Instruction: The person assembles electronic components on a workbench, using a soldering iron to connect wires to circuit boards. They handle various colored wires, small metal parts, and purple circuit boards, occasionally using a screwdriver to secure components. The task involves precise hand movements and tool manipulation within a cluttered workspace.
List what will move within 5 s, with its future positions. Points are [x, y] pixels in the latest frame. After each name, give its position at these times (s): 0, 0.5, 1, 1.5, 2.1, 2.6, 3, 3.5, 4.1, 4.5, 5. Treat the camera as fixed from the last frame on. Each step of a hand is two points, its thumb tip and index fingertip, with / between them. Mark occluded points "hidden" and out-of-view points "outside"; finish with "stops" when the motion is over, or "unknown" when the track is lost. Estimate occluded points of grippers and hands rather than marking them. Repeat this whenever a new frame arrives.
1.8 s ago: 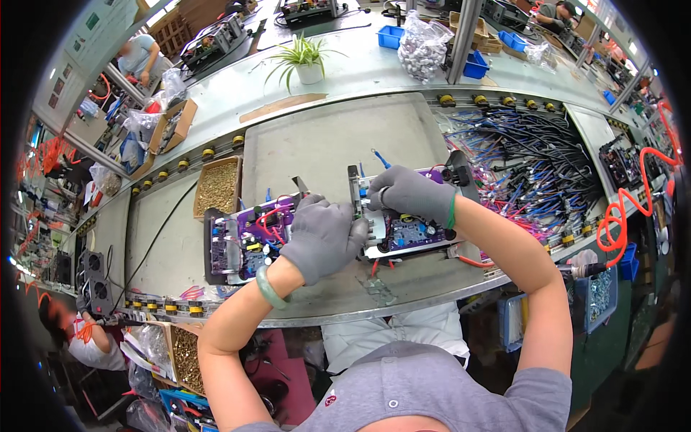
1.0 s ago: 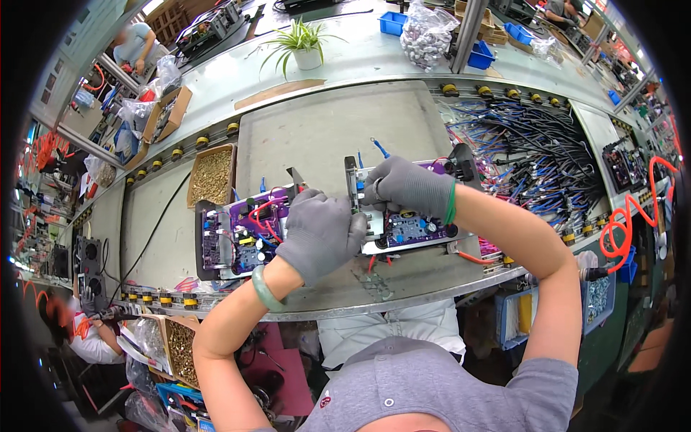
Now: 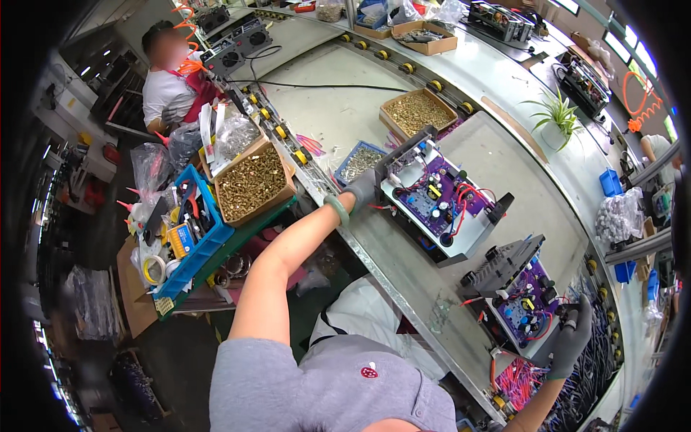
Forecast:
metal chassis with purple circuit board: [443, 200] [467, 232] [473, 217] stops
metal chassis with purple circuit board: [523, 298] [545, 341] [554, 366] [546, 352] [530, 316] stops
large grey conveyor pallet: [491, 229] [507, 262] [510, 281] [503, 259] [497, 244] stops
short wire with white connectors: hidden hidden hidden [438, 163] [540, 215] [571, 290] [558, 300] [555, 299] [554, 296] [546, 289] [537, 272]
left hand: [394, 185]/[393, 179] [413, 207]/[410, 209] [401, 170]/[405, 169] [426, 176]/[425, 172] [510, 213]/[516, 193] [568, 292]/[575, 279] [533, 285]/[534, 286] [526, 287]/[526, 288] [525, 294]/[523, 268] [532, 269]/[537, 270] [535, 270]/[548, 268]
right hand: [576, 313]/[582, 294] [589, 339]/[584, 336] [591, 354]/[584, 354] [587, 346]/[579, 346] [574, 303]/[571, 285] [566, 296]/[572, 291] [563, 322]/[571, 319] [561, 322]/[566, 321] [562, 321]/[566, 320] [550, 312]/[554, 305] [531, 275]/[535, 266]

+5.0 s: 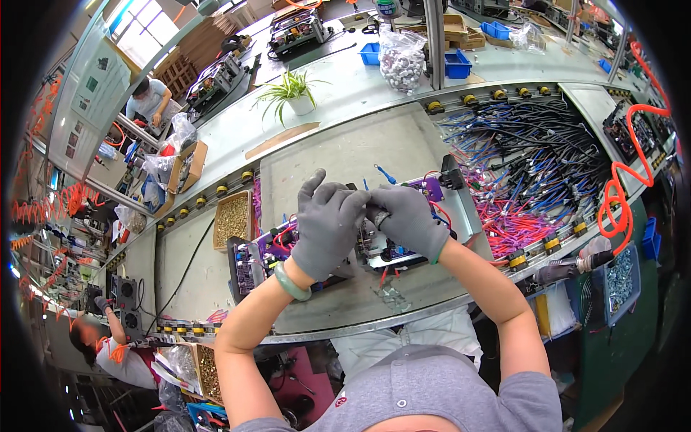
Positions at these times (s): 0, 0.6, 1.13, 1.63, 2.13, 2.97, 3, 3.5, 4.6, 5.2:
metal chassis with purple circuit board: [410, 225] [410, 218] [411, 221] [407, 220] [406, 220] [413, 217] [413, 217] [404, 191] stops
black power cable with blue leads: hidden hidden hidden hidden [517, 166] [445, 283] [441, 275] [444, 261] [359, 239] [351, 234]
left hand: [361, 208]/[362, 196] [356, 216]/[345, 227] [356, 219]/[344, 228] [345, 218]/[337, 223] [352, 219]/[341, 230] [361, 221]/[342, 239] [361, 221]/[342, 238] [319, 193]/[320, 187] [333, 260]/[329, 254] [319, 256]/[313, 254]
right hand: [370, 211]/[365, 201] [385, 200]/[380, 196] [377, 208]/[372, 202] [481, 161]/[477, 154] [514, 168]/[512, 159] [432, 291]/[428, 280] [426, 288]/[423, 277] [422, 276]/[418, 266] [357, 247]/[354, 238] [356, 246]/[341, 228]

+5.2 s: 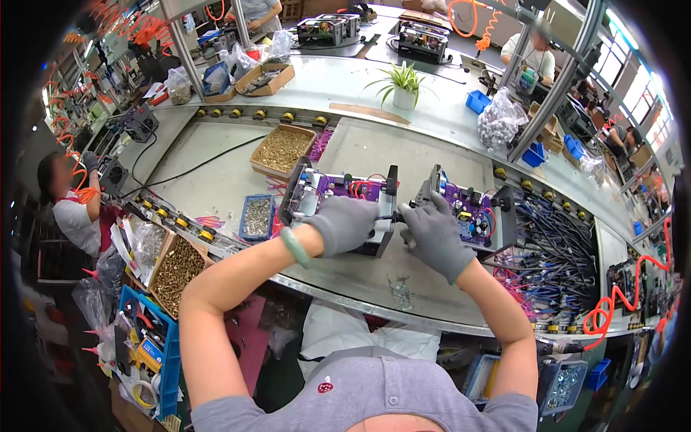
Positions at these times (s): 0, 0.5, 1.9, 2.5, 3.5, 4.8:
metal chassis with purple circuit board: [337, 205] [345, 208] [345, 210] [344, 211] [344, 205] [368, 201]
black power cable with blue leads: [410, 220] [408, 221] [396, 215] [396, 214] [406, 213] [479, 250]
left hand: [372, 221]/[366, 217] [370, 172]/[371, 173] [373, 197]/[367, 197] [376, 200]/[375, 196] [376, 191]/[373, 189] [429, 243]/[443, 226]
right hand: [407, 232]/[406, 211] [410, 243]/[415, 214] [396, 198]/[405, 180] [395, 200]/[404, 181] [405, 192]/[403, 170] [432, 273]/[436, 255]

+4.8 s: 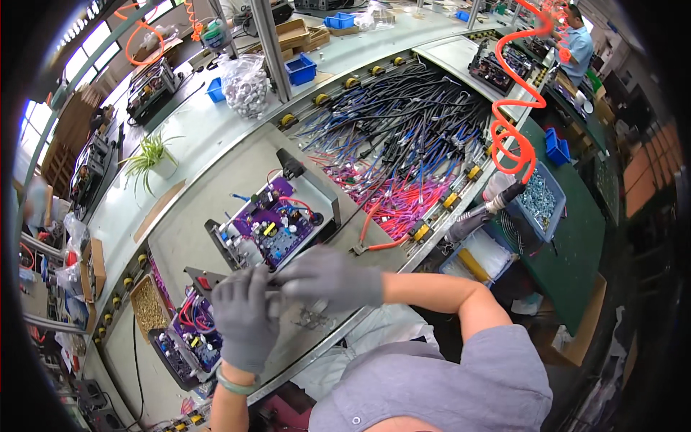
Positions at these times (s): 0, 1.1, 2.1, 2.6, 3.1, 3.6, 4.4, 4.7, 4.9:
metal chassis with purple circuit board: [274, 224] [270, 225] [268, 237] [273, 230] [277, 240] [277, 240] [284, 232] stops
black power cable with blue leads: [292, 281] [267, 289] stops
black power cable with blue leads: hidden [395, 144] [352, 200] [349, 210] [348, 198] [336, 206] stops
left hand: [270, 293]/[262, 269] [349, 212]/[333, 208] [328, 217]/[323, 197] [330, 222]/[323, 220] [257, 219]/[255, 217] [293, 172]/[298, 170] [297, 200]/[293, 204] [295, 201]/[290, 207] [297, 199]/[295, 201]
right hand: [307, 299]/[288, 290] [394, 155]/[399, 150] [344, 199]/[337, 193] [353, 208]/[347, 197] [355, 182]/[346, 158] [299, 172]/[286, 153] [314, 175]/[309, 163] [316, 176]/[311, 166] [314, 178]/[312, 172]

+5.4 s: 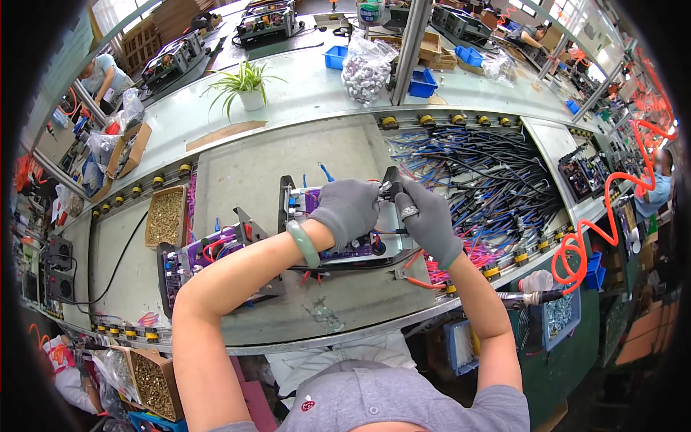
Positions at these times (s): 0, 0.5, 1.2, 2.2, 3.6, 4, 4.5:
black power cable with blue leads: [406, 231] [415, 229] [408, 229] [436, 255] stops
red wire with purple terminal sleeves: hidden hidden hidden hidden hidden [150, 211] [382, 175]
red wire with purple terminal sleeves: hidden hidden hidden hidden hidden [148, 214] [389, 181]
left hand: [372, 204]/[366, 204] [379, 194]/[371, 192] [375, 199]/[370, 197] [188, 211]/[185, 194] [191, 238]/[190, 246] [145, 229]/[150, 237] [358, 189]/[356, 188]
right hand: [399, 196]/[400, 188] [402, 195]/[406, 178] [399, 201]/[401, 184] [402, 197]/[399, 175] [411, 192]/[410, 173] [401, 191]/[403, 168] [388, 170]/[383, 165]

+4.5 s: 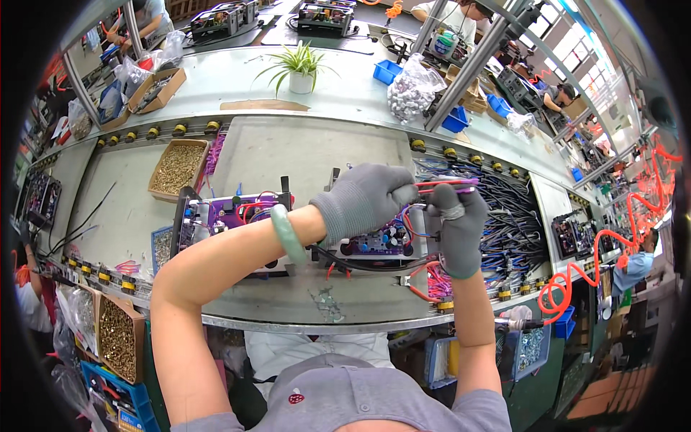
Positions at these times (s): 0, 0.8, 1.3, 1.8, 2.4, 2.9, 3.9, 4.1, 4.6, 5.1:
red wire with purple terminal sleeves: [434, 185] [400, 166] [391, 157] [381, 173] [380, 176] [379, 179] [386, 190] [390, 192] [388, 188] [397, 185]
red wire with purple terminal sleeves: [438, 191] [426, 199] [410, 214] [415, 200] [413, 216] [408, 219] [416, 223] [406, 219] [404, 225] [413, 201]
left hand: [413, 190]/[406, 190] [381, 175]/[376, 176] [376, 186]/[373, 182] [377, 194]/[371, 188] [373, 194]/[372, 191] [373, 198]/[370, 192] [375, 203]/[373, 196] [376, 204]/[374, 195] [375, 203]/[372, 198] [391, 211]/[384, 205]
right hand: [443, 182]/[435, 178] [407, 210]/[405, 202] [406, 218]/[405, 213] [402, 208]/[403, 203] [405, 219]/[404, 212] [406, 222]/[402, 216] [407, 227]/[407, 222] [410, 228]/[404, 221] [413, 230]/[408, 224] [404, 209]/[408, 208]

